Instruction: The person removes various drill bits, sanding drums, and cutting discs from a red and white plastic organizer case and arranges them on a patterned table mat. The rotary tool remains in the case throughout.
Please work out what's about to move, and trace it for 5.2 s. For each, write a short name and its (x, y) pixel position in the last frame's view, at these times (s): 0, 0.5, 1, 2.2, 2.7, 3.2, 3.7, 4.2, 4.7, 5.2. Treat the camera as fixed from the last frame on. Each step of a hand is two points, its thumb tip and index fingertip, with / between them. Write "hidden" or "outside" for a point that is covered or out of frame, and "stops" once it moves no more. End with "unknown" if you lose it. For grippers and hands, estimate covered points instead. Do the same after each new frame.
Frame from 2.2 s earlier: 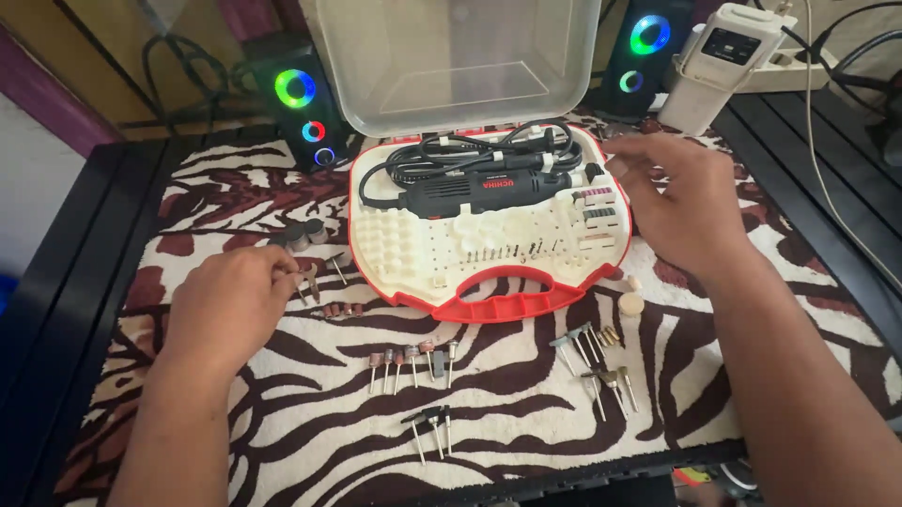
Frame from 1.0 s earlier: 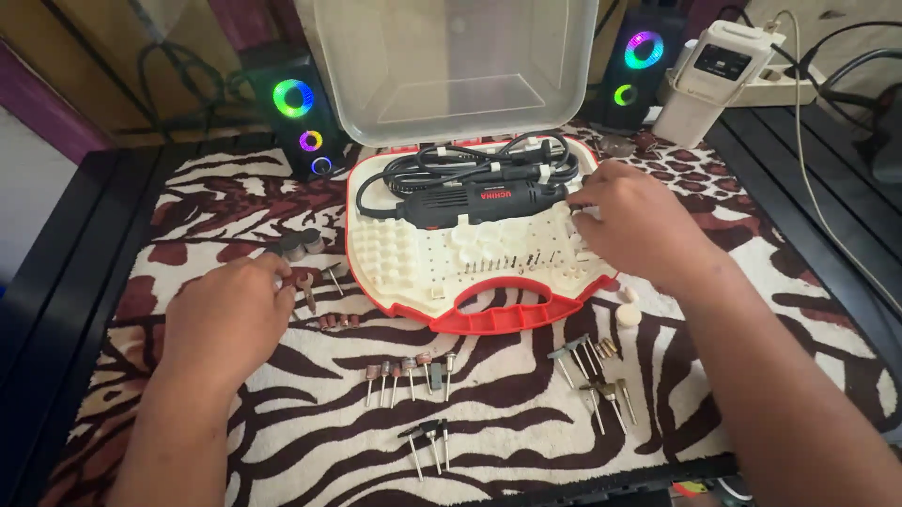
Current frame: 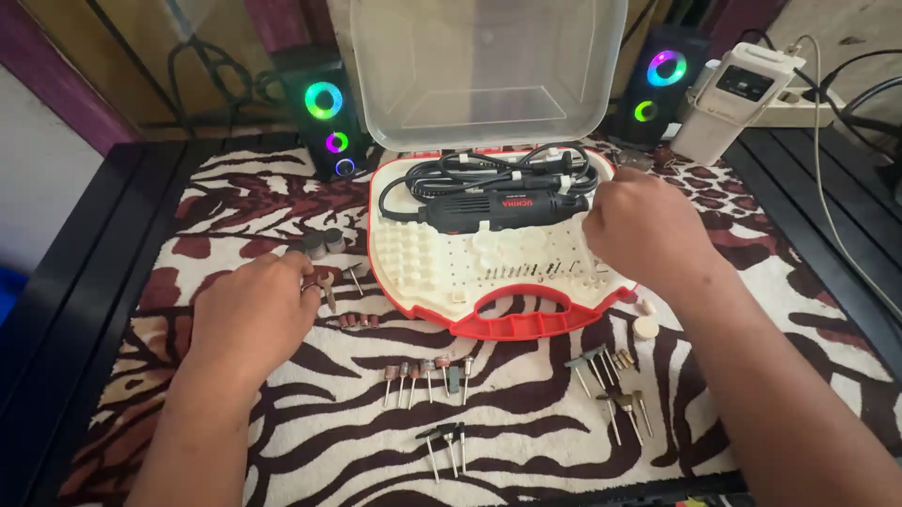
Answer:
left hand: (305, 286)/(304, 272) (308, 289)/(297, 277) (307, 287)/(297, 274) (320, 280)/(304, 276) (317, 286)/(307, 274) (315, 245)/(297, 262) (366, 252)/(352, 239) (374, 256)/(357, 238) (368, 260)/(351, 241) (398, 270)/(379, 249)
right hand: (603, 218)/(609, 218) (595, 203)/(596, 209) (598, 201)/(594, 208) (665, 269)/(668, 282) (678, 279)/(669, 287) (697, 229)/(690, 225) (654, 181)/(634, 185) (631, 187)/(610, 187) (622, 188)/(610, 168) (632, 154)/(615, 136)

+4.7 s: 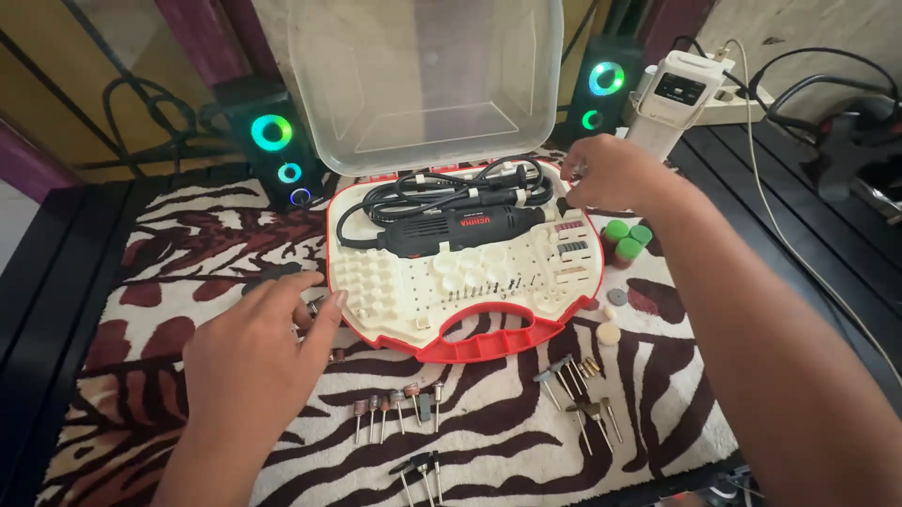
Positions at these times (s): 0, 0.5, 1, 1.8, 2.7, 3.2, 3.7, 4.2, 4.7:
small black cutting disc: hidden (566, 179) (628, 216) (663, 295) (657, 280) stops
silver metal cutting disc: hidden hidden hidden hidden hidden hidden hidden (580, 178) (645, 281)
left hand: (332, 299)/(313, 280) (364, 305)/(343, 285) (359, 307)/(341, 289) (361, 315)/(344, 292) (360, 314)/(345, 290) (360, 315)/(343, 292) (358, 314)/(342, 289) (357, 314)/(339, 292) (364, 318)/(347, 289)
right hand: (580, 200)/(568, 180) (584, 170)/(567, 153) (649, 208)/(623, 207) (671, 282)/(663, 265) (633, 204)/(631, 197) (585, 197)/(585, 209) (581, 199)/(596, 214) (600, 179)/(604, 202) (667, 277)/(660, 285)

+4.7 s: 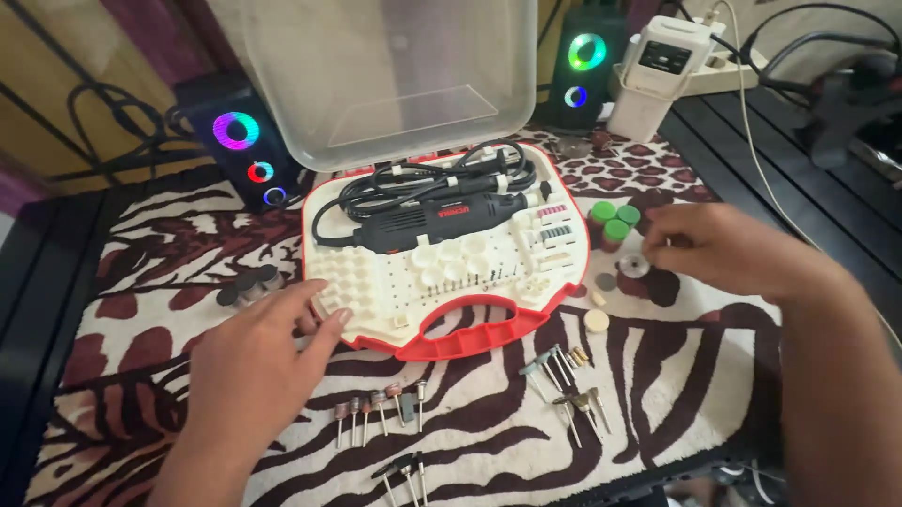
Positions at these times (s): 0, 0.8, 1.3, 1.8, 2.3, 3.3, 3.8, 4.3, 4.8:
left hand: (338, 319)/(321, 290) (338, 314)/(311, 255) (349, 315)/(327, 273) (348, 314)/(325, 271) (363, 319)/(345, 276) (365, 319)/(347, 285) stops
right hand: (655, 258)/(649, 267) (606, 188)/(593, 185) (552, 185)/(557, 199) (557, 191)/(569, 206) (549, 182)/(550, 166) (555, 180)/(547, 187) (560, 182)/(544, 186) (559, 177)/(548, 169) (564, 183)/(554, 159)

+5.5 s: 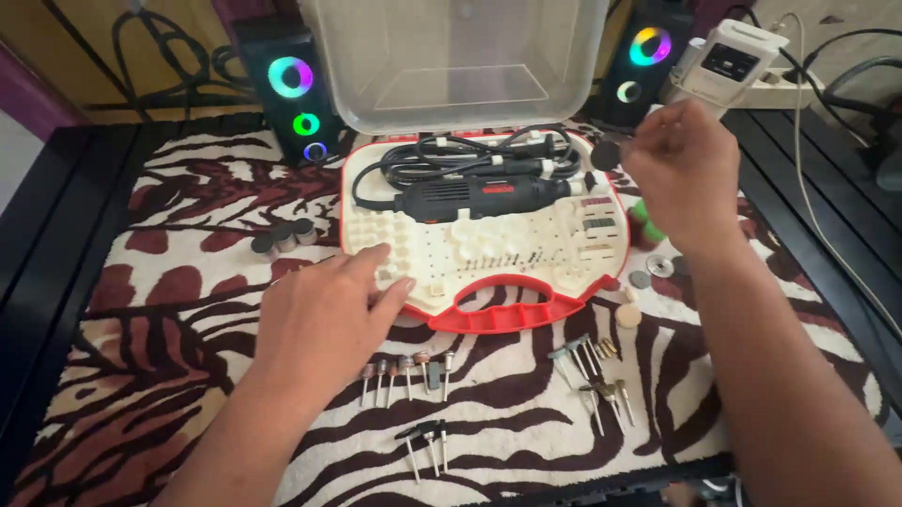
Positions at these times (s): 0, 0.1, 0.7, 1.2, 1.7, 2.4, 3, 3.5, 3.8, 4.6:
large black cutting disc: (605, 155) (609, 159) (650, 212) (696, 289) stops
large black cutting disc: hidden hidden hidden hidden hidden hidden hidden (595, 145) (660, 172) (695, 328)
right hand: (637, 153)/(643, 136) (631, 151)/(647, 142) (677, 199)/(668, 184) (713, 278)/(712, 262) (703, 266)/(681, 257) (722, 219)/(713, 211) (603, 179)/(613, 196) (614, 142)/(616, 153) (667, 172)/(663, 179) (721, 300)/(718, 280)

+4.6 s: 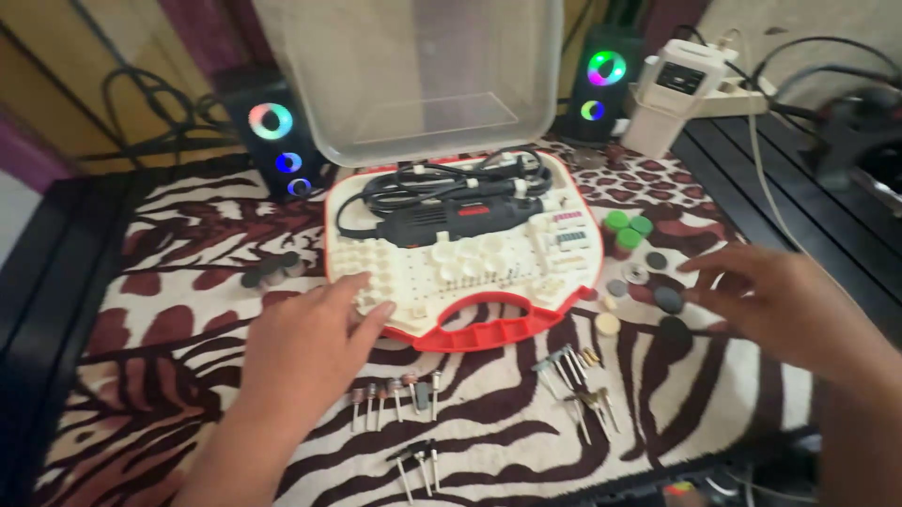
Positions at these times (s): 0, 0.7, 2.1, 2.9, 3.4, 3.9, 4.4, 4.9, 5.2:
thin metal drill bit: hidden hidden hidden hidden (533, 366) (527, 361) (543, 402) (494, 386) (461, 395)
left hand: (387, 306)/(364, 278) (387, 309)/(364, 280) (361, 278)/(377, 260) (380, 281)/(381, 267) (378, 280)/(379, 268) (376, 281)/(377, 266) (380, 283)/(379, 266) stops
right hand: (693, 299)/(689, 280) (589, 207)/(577, 192) (540, 250)/(525, 237) (535, 258)/(533, 260) (537, 355)/(537, 364) (531, 347)/(532, 358) (552, 388)/(544, 404) (502, 378)/(497, 383) (472, 384)/(463, 388)

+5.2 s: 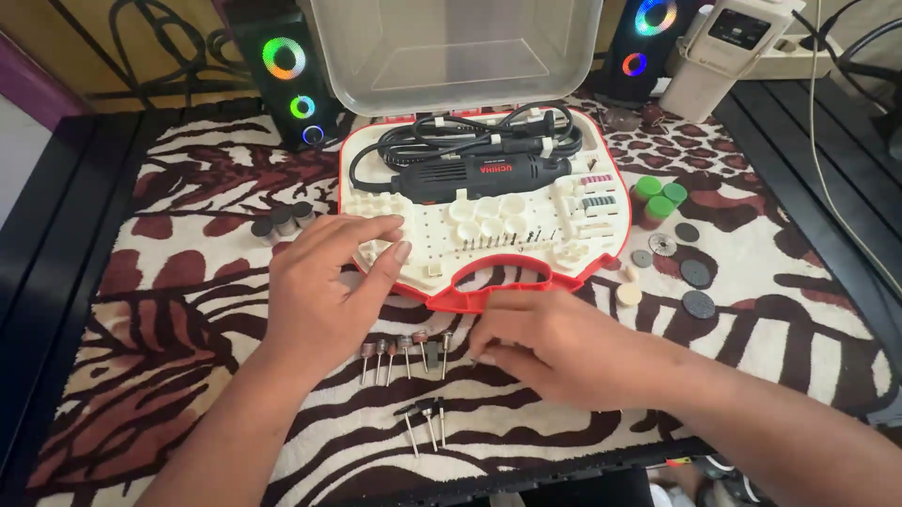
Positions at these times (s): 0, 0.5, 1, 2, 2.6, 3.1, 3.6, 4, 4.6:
thin metal drill bit: (475, 362) (546, 352) stops
thin metal drill bit: hidden hidden hidden hidden hidden hidden (552, 238) (557, 227) (532, 351)
right hand: (487, 352)/(478, 355) (559, 331)/(558, 348) (543, 335)/(550, 349) (574, 230)/(555, 210) (583, 218)/(556, 204) (561, 235)/(553, 220) (563, 235)/(555, 228) (569, 227)/(561, 221) (539, 331)/(531, 343)

